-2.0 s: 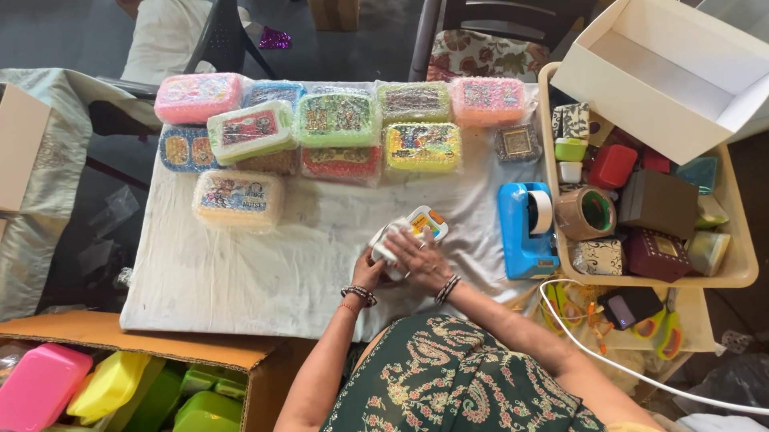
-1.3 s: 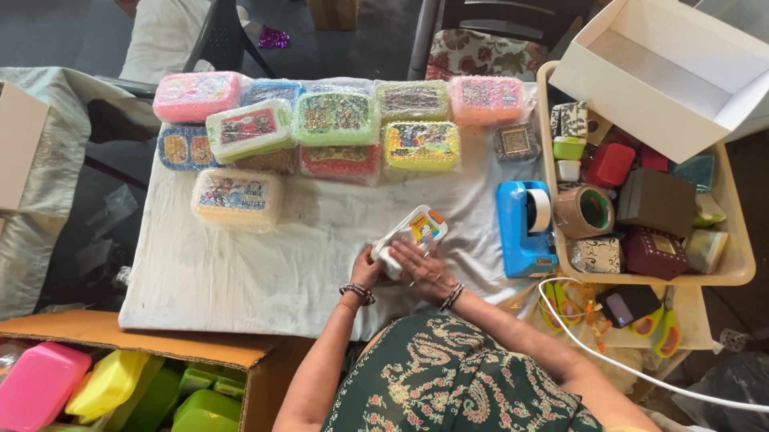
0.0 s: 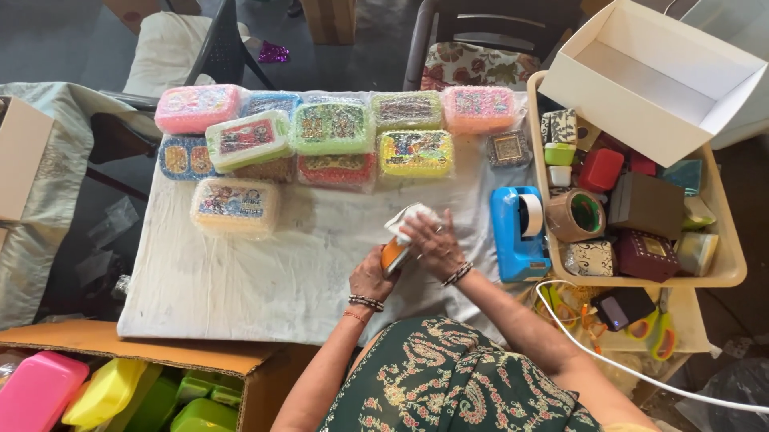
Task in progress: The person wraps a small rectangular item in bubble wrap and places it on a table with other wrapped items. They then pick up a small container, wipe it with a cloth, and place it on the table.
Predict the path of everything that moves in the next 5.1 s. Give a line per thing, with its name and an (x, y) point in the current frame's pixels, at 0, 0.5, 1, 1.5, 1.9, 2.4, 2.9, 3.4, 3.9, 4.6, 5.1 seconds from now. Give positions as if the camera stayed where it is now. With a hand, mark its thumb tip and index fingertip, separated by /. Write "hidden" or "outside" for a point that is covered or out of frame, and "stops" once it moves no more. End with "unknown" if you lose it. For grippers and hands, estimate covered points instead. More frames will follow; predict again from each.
small white and orange cartoon container: (400, 246) (411, 234) (405, 247) (404, 253) (404, 254) (391, 254) (384, 265) (402, 257) (426, 247) (422, 252) (420, 256)
white wiping cloth: (408, 221) (387, 237) (412, 213) (419, 223) (402, 225) (382, 235) (395, 237) (418, 229) (398, 250) (409, 246) (434, 219)
left hand: (400, 268)/(385, 246) (398, 269)/(385, 251) (402, 269)/(387, 247) (395, 279)/(377, 257) (421, 265)/(397, 239) (408, 264)/(386, 252) (391, 278)/(368, 258) (401, 274)/(382, 248) (408, 274)/(395, 255) (414, 277)/(395, 254) (415, 275)/(395, 256)
right hand: (412, 245)/(400, 227) (405, 248)/(395, 233) (417, 222)/(414, 211) (438, 217)/(422, 219) (412, 236)/(408, 228) (394, 232)/(389, 230) (401, 230)/(394, 235) (425, 226)/(425, 224) (403, 256)/(403, 245) (419, 250)/(419, 242) (444, 216)/(438, 217)

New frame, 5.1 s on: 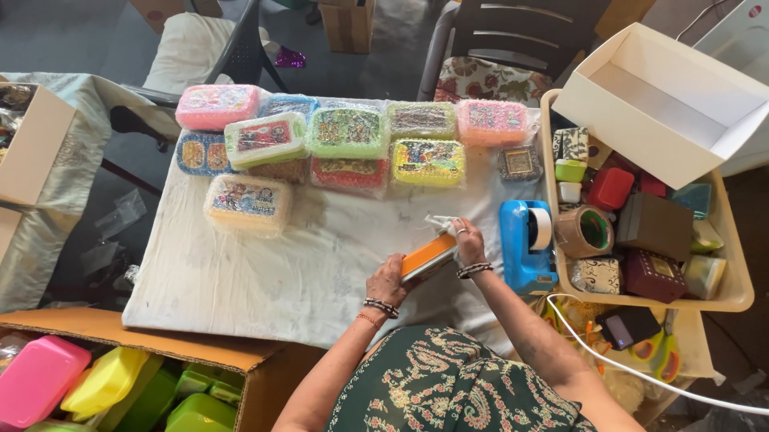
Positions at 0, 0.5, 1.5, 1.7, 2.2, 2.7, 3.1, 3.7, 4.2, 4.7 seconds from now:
white wiping cloth: (443, 224) (410, 244) (428, 233) (433, 231) (399, 257) (452, 231) (404, 254) (406, 249) (440, 226) (413, 234)
left hand: (422, 278)/(403, 258) (426, 270)/(411, 256) (424, 271)/(402, 243) (427, 271)/(405, 243) (412, 271)/(403, 264) (416, 282)/(401, 262) (415, 282)/(398, 264) (418, 282)/(398, 263) (414, 281)/(398, 260) (419, 269)/(404, 248)
right hand: (453, 222)/(447, 222) (422, 239)/(424, 237) (440, 231)/(420, 230) (444, 228)/(427, 228) (411, 260)/(407, 250) (456, 220)/(456, 219) (410, 254)/(410, 247) (422, 254)/(417, 246) (448, 218)/(444, 221) (425, 227)/(429, 226)

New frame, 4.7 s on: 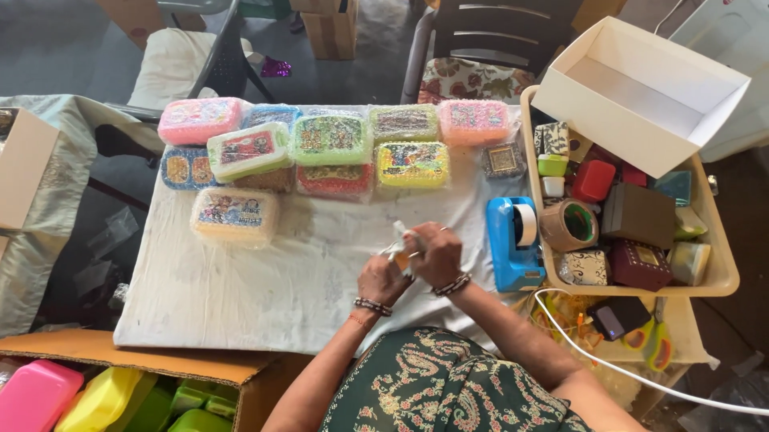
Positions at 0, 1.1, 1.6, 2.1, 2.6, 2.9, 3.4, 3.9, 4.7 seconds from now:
small white and orange cartoon container: (405, 257) (397, 256) (412, 228) (404, 243) (406, 251) (406, 262) (401, 272) (399, 268) (405, 266)
white wiping cloth: (401, 240) (430, 244) (435, 205) (413, 232) (414, 238) (413, 247) (406, 253) (408, 240) (436, 238)
left hand: (410, 274)/(395, 253) (389, 268)/(378, 259) (384, 285)/(386, 275) (384, 286)/(386, 278) (354, 282)/(337, 253) (348, 296)/(334, 270) (383, 294)/(370, 243) (395, 297)/(381, 248) (393, 294)/(380, 248)
right hand: (413, 232)/(417, 231) (425, 254)/(430, 233) (435, 224)/(437, 198) (415, 271)/(409, 228) (420, 282)/(410, 239) (420, 293)/(409, 249) (419, 295)/(401, 259) (410, 259)/(408, 245) (440, 245)/(445, 233)

